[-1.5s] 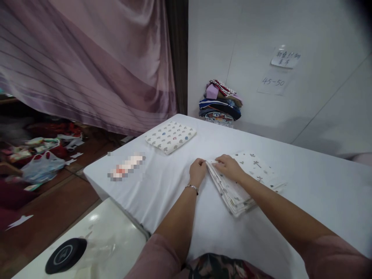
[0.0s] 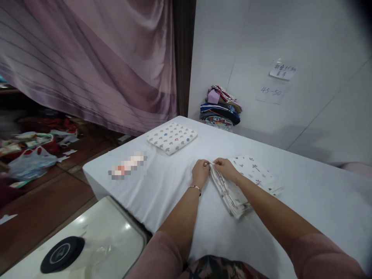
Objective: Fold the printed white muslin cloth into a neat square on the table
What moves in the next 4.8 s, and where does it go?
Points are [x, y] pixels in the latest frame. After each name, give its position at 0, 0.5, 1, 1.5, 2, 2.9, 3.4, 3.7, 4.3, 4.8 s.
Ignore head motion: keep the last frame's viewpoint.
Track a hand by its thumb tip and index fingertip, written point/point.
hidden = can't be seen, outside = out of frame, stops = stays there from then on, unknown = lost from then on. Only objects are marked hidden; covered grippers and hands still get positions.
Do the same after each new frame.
white printed muslin cloth: [244, 184] [243, 184] [242, 183] [237, 184] [240, 184] [247, 179] [256, 178] [258, 179] stops
left hand: [207, 166]/[209, 163] [208, 166]/[210, 164] [206, 165]/[208, 164] [206, 164]/[208, 163] [206, 164]/[208, 163] [215, 167]/[215, 161] [243, 201]/[244, 197] [240, 199]/[243, 197] [244, 195]/[245, 200] [246, 201]/[249, 203]
right hand: [214, 166]/[213, 166] [215, 166]/[213, 167] [225, 162]/[223, 160] [246, 159]/[253, 157] [247, 159]/[253, 159] [253, 168]/[250, 167] [256, 201]/[251, 199] [254, 205]/[248, 202] [252, 204]/[247, 194] [251, 205]/[244, 203]

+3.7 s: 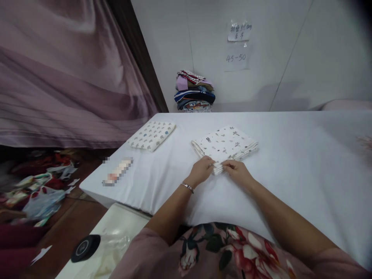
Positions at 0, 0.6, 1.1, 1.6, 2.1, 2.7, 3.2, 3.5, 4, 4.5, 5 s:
left hand: [213, 167]/[217, 164] [214, 162]/[216, 166] [216, 166]/[219, 167] [211, 171]/[212, 172] [214, 173]/[213, 176] [214, 173]/[214, 175] [214, 173]/[214, 175] [215, 171]/[214, 174] [212, 172]/[212, 171] [217, 173]/[215, 175] [217, 169]/[214, 174]
right hand: [225, 167]/[221, 167] [222, 167]/[219, 161] [221, 168]/[218, 169] [221, 168]/[219, 167] [219, 169]/[215, 166] [219, 171]/[214, 168] [219, 168]/[216, 166] [218, 174]/[215, 169] [220, 166]/[218, 164] [221, 168]/[218, 165] [221, 169]/[218, 166]

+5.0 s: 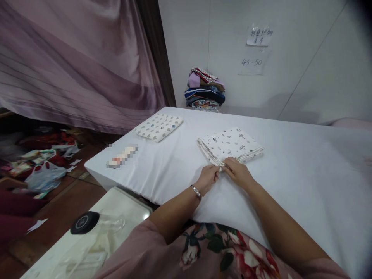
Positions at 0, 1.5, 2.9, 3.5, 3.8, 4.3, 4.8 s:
left hand: [221, 167]/[217, 171] [223, 174]/[219, 175] [208, 154]/[211, 153] [199, 154]/[198, 152] [201, 151]/[200, 141] [199, 146]/[203, 142] [196, 145]/[201, 142]
right hand: [224, 167]/[222, 164] [226, 168]/[222, 164] [229, 169]/[226, 161] [230, 166]/[229, 159] [232, 157]/[231, 149] [230, 159]/[228, 152] [224, 168]/[220, 162]

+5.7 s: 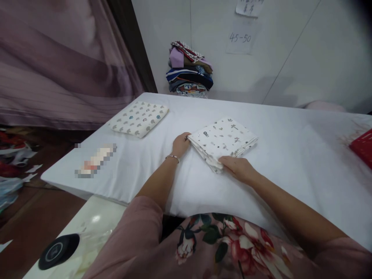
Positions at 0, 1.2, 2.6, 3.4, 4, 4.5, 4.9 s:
left hand: [188, 140]/[192, 136] [216, 162]/[215, 163] [200, 141]/[201, 143] [212, 174]/[212, 173] [210, 175]/[212, 172] [216, 174]/[216, 174] [216, 174]/[216, 173]

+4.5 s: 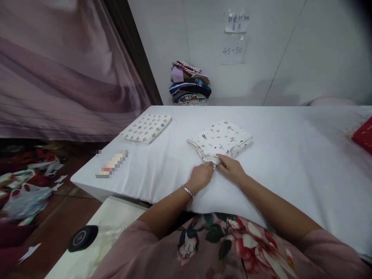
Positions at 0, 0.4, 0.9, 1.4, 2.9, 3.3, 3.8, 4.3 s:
white printed muslin cloth: [220, 142] [220, 142] [220, 142] [221, 140] [217, 142] [217, 142] [237, 142] [230, 159]
left hand: [213, 170]/[214, 171] [213, 171]/[214, 171] [213, 170]/[213, 172] [211, 166]/[214, 153] [208, 163]/[212, 156] [205, 160]/[209, 154] [209, 154]/[205, 140] [204, 140]/[202, 140]
right hand: [220, 164]/[216, 155] [220, 162]/[217, 153] [219, 170]/[215, 157] [219, 165]/[214, 153] [244, 139]/[248, 142] [243, 142]/[247, 144] [274, 123]/[272, 118] [244, 128]/[249, 131]

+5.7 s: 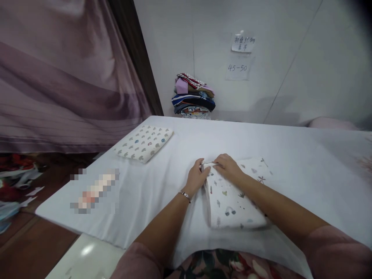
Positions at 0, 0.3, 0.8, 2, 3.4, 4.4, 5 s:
white printed muslin cloth: [239, 194] [239, 193] [239, 192] [244, 191] [248, 197] [242, 195] [240, 191]
left hand: [209, 168]/[205, 160] [209, 167]/[207, 162] [206, 164]/[207, 165] [208, 164]/[208, 166] [218, 222]/[216, 210] [208, 213]/[202, 201] [225, 194]/[214, 178]
right hand: [214, 165]/[214, 166] [212, 162]/[212, 164] [211, 163]/[209, 164] [242, 177]/[241, 165] [224, 225]/[219, 201] [280, 206]/[281, 192] [270, 187]/[274, 176]

